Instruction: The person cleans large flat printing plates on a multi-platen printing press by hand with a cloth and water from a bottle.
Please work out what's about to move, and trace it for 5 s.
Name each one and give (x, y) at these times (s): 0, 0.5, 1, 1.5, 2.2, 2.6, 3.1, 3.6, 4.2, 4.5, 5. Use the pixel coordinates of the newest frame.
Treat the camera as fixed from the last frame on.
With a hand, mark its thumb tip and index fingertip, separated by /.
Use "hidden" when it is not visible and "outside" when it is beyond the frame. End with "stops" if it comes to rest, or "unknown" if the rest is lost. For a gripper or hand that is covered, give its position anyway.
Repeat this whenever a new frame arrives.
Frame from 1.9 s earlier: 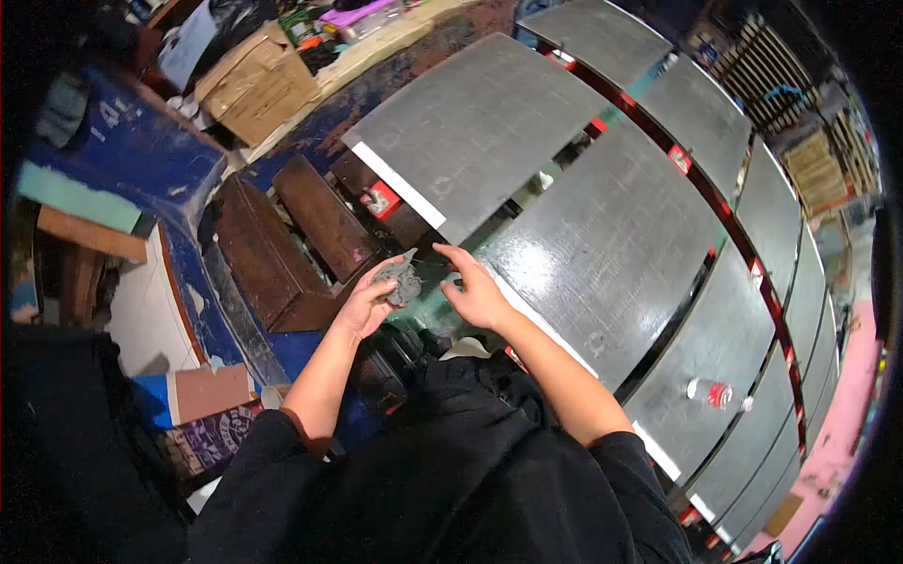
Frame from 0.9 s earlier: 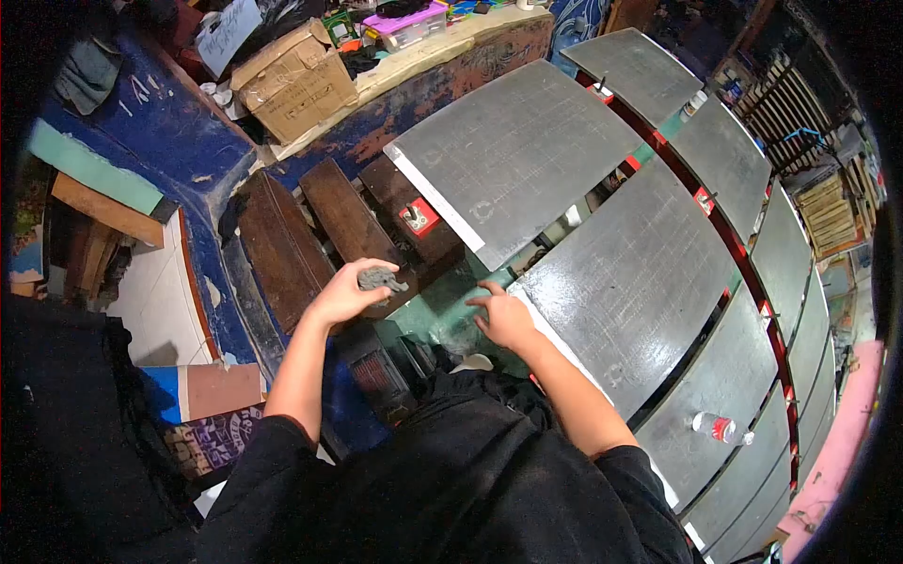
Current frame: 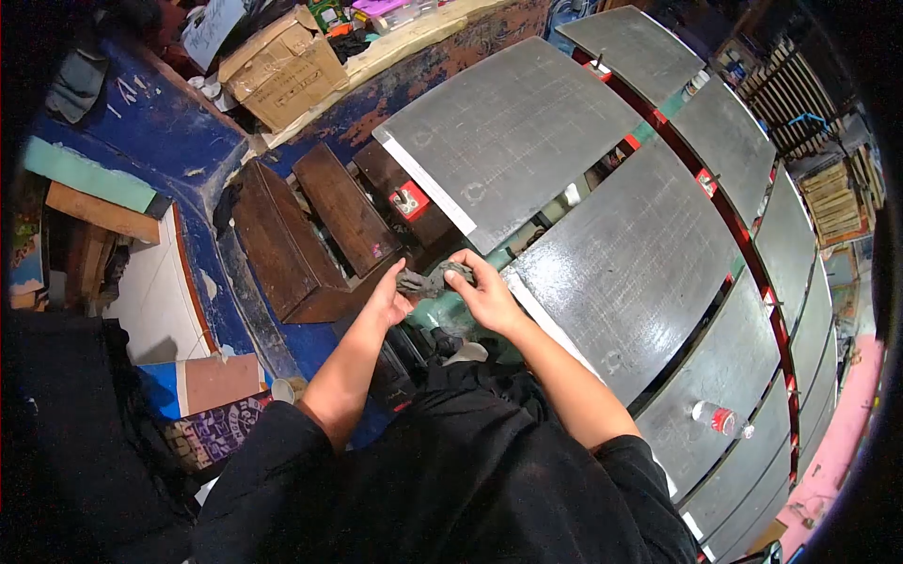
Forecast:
gray cleaning cloth: (432, 281) (451, 272) (464, 291) (460, 285) (459, 279) (453, 291) (451, 286) (443, 281) (446, 305) (432, 302) (492, 314)
left hand: (403, 260)/(416, 271) (429, 279)/(422, 261) (441, 284)/(440, 279) (442, 285)/(439, 268) (416, 286)/(412, 285) (411, 275)/(403, 277) (403, 279)/(397, 280) (401, 281)/(398, 280) (390, 296)/(385, 298) (380, 283)/(375, 294) (457, 297)/(475, 290)
right hand: (447, 274)/(449, 270) (451, 268)/(449, 269) (488, 288)/(494, 287) (476, 292)/(484, 271) (493, 285)/(499, 279) (494, 293)/(496, 286) (499, 303)/(498, 300) (492, 308)/(493, 304) (493, 315)/(495, 312) (482, 318)/(484, 314) (506, 338)/(526, 301)

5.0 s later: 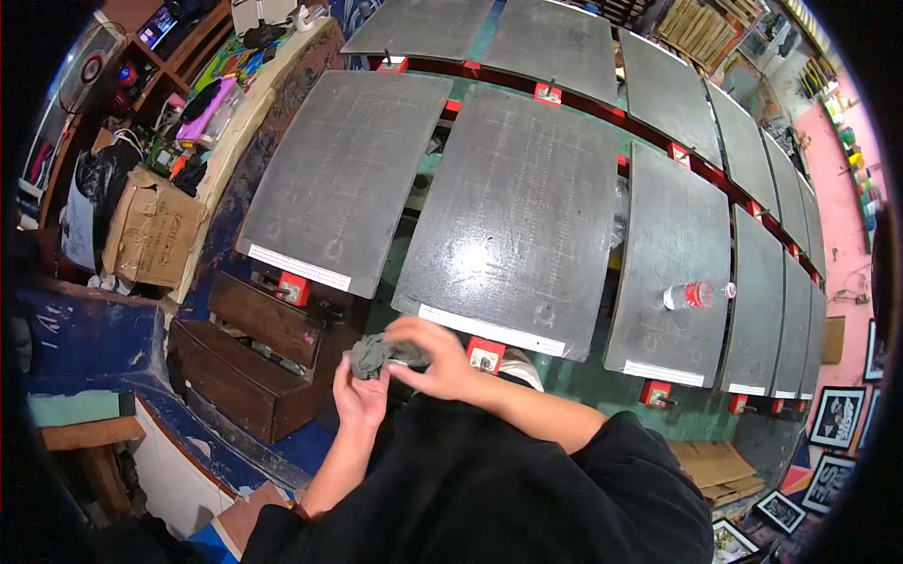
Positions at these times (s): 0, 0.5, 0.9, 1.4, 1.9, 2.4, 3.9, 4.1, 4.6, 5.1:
gray cleaning cloth: (378, 355) (494, 344) (607, 208) (384, 365) (581, 175) (402, 267) (562, 181) (444, 338) (502, 230) (551, 230)
left hand: (346, 357)/(362, 340) (487, 360)/(494, 331) (371, 407)/(379, 400) (435, 472)/(444, 467) (496, 511)/(496, 508) (468, 515)/(472, 511) (475, 498)/(478, 495) (473, 475)/(477, 474) (490, 500)/(495, 501) (524, 367)/(529, 361)
right hand: (395, 371)/(388, 332) (498, 339)/(477, 327) (598, 216)/(599, 201) (392, 361)/(368, 354) (585, 183)/(580, 165) (407, 269)/(398, 264) (567, 188)/(562, 169) (469, 329)/(450, 320) (508, 247)/(490, 233) (560, 246)/(545, 232)

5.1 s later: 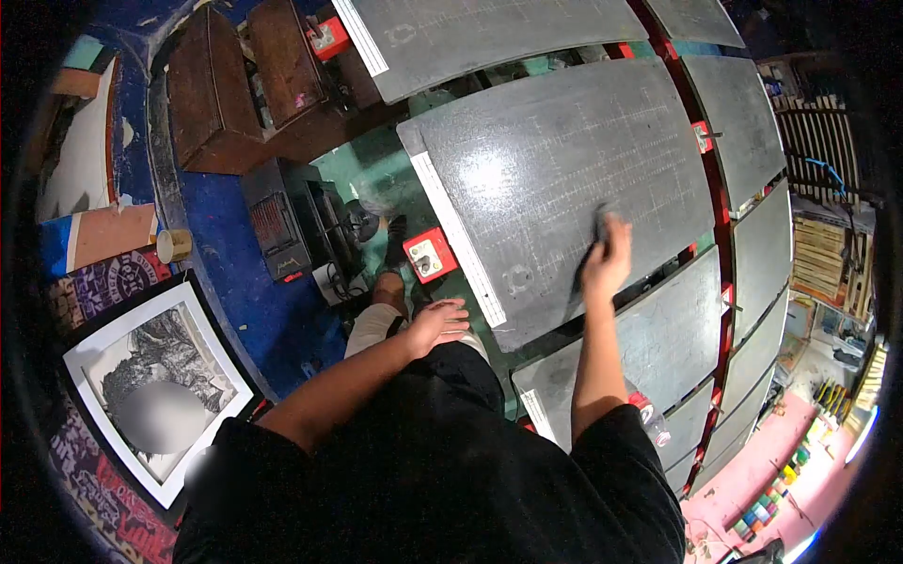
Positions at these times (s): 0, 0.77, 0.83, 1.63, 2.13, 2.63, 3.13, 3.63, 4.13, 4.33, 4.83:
gray cleaning cloth: (605, 223) (511, 307) (579, 302) (432, 335) (428, 317) (464, 287) (444, 283) (421, 235) (706, 221) (630, 107) (679, 95)
left hand: (452, 303)/(460, 300) (471, 326)/(485, 320) (464, 305)/(482, 318) (470, 331)/(488, 335) (463, 297)/(489, 306) (479, 301)/(492, 316) (465, 299)/(482, 298) (421, 281)/(439, 278) (402, 197)/(426, 209) (398, 200)/(418, 207) (389, 194)/(408, 203)
right hand: (597, 244)/(599, 218) (514, 330)/(517, 304) (576, 313)/(588, 287) (439, 355)/(428, 331) (436, 336)/(434, 308) (489, 299)/(477, 273) (468, 308)/(450, 281) (449, 250)/(417, 219) (698, 214)/(711, 219) (626, 127)/(624, 103) (678, 106)/(681, 86)

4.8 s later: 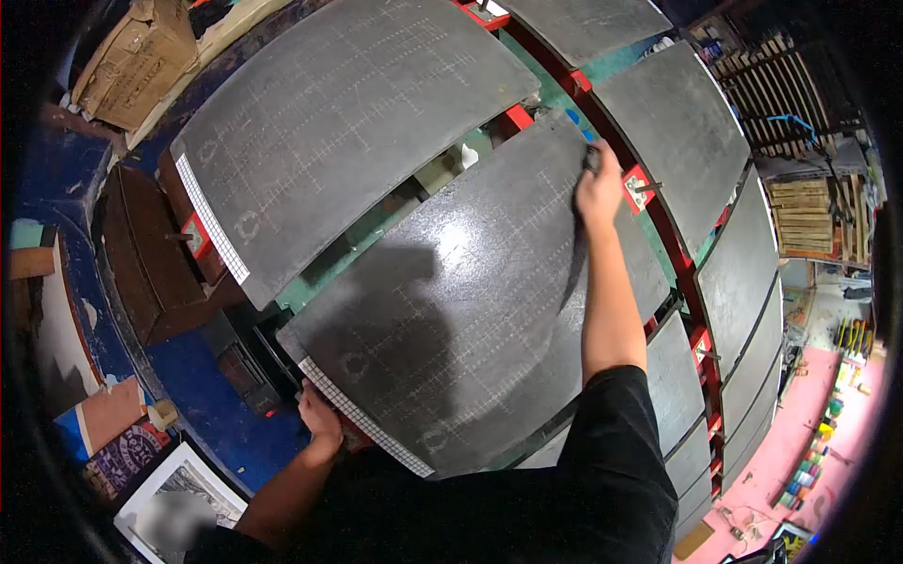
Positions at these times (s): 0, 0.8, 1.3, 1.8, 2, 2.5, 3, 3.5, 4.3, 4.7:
gray cleaning cloth: (593, 158) (325, 380) (329, 354) (383, 249) (293, 394) (303, 402) (299, 279) (311, 211) (329, 436) (482, 355)
left hand: (303, 380)/(324, 377) (301, 382)/(320, 384) (305, 381)/(326, 387) (303, 378)/(324, 386) (296, 387)/(315, 378) (311, 380)/(329, 386) (313, 382)/(329, 385) (310, 379)/(325, 383) (300, 388)/(319, 377) (360, 434)/(379, 428)
right hand: (594, 175)/(593, 145) (357, 376)/(317, 375) (363, 361)/(330, 358) (406, 274)/(376, 252) (327, 403)/(284, 392) (334, 397)/(301, 397) (321, 282)/(291, 280) (328, 224)/(302, 205) (352, 442)/(316, 432) (485, 375)/(474, 351)

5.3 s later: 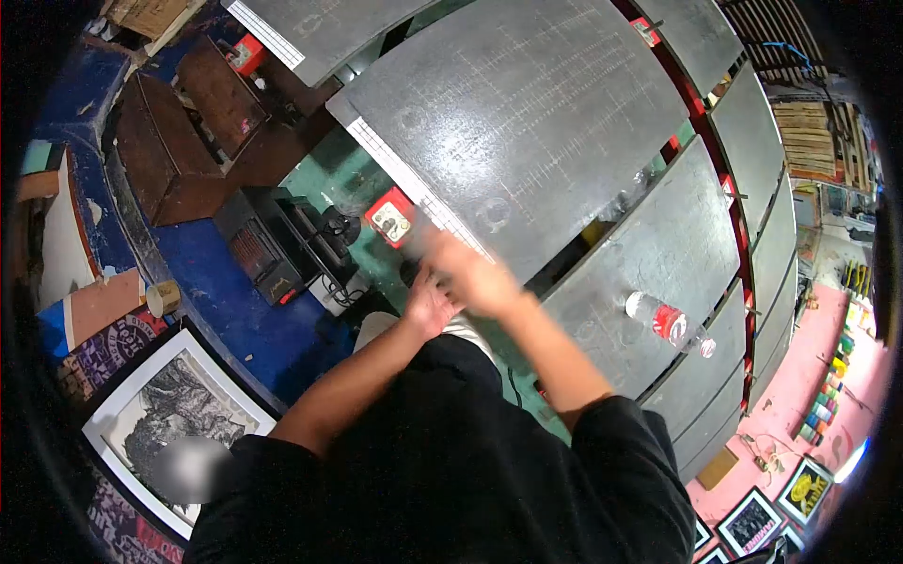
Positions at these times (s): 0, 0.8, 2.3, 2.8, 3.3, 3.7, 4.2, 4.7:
gray cleaning cloth: (419, 240) (508, 255) (671, 105) (656, 85) (584, 35) outside outside outside
left hand: (427, 261)/(449, 258) (400, 281)/(427, 275) (443, 194)/(475, 190) (452, 200)/(475, 200) (444, 190)/(474, 194) (442, 196)/(471, 186) (429, 224)/(447, 214) unknown
right hand: (450, 279)/(430, 263) (506, 257)/(511, 221) (672, 115)/(676, 96) (653, 93)/(663, 73) (586, 54)/(578, 19) (550, 9)/outside outside (610, 6)/outside

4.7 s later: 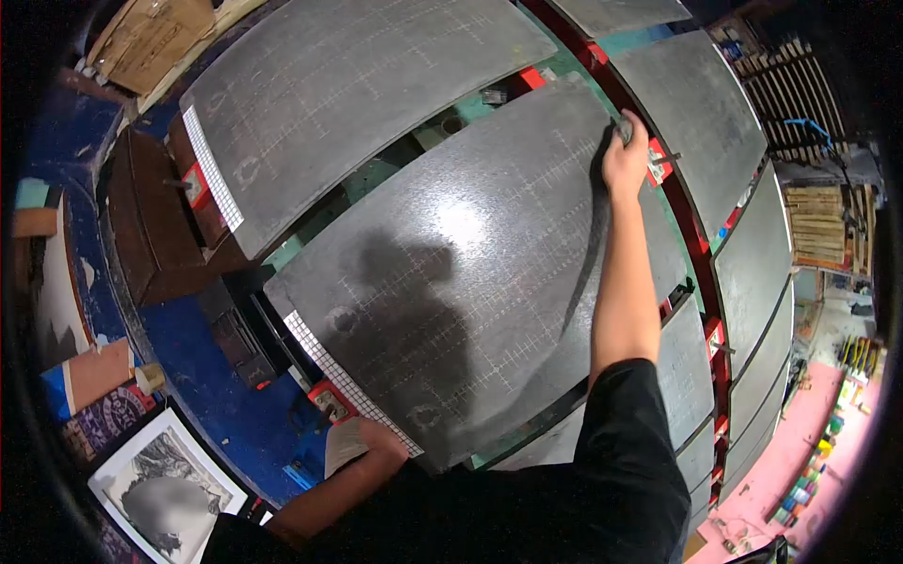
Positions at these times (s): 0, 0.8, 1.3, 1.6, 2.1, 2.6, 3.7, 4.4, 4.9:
gray cleaning cloth: (624, 130) (465, 231) (225, 453) (225, 456) (240, 465) (200, 455) (230, 433) (267, 407) (232, 440)
right hand: (614, 139)/(618, 113) (466, 252)/(452, 220) (227, 462)/(223, 440) (218, 481)/(218, 466) (229, 460)/(221, 449) (187, 464)/(189, 455) (215, 415)/(201, 402) (265, 400)/(261, 394) (223, 460)/(229, 454)

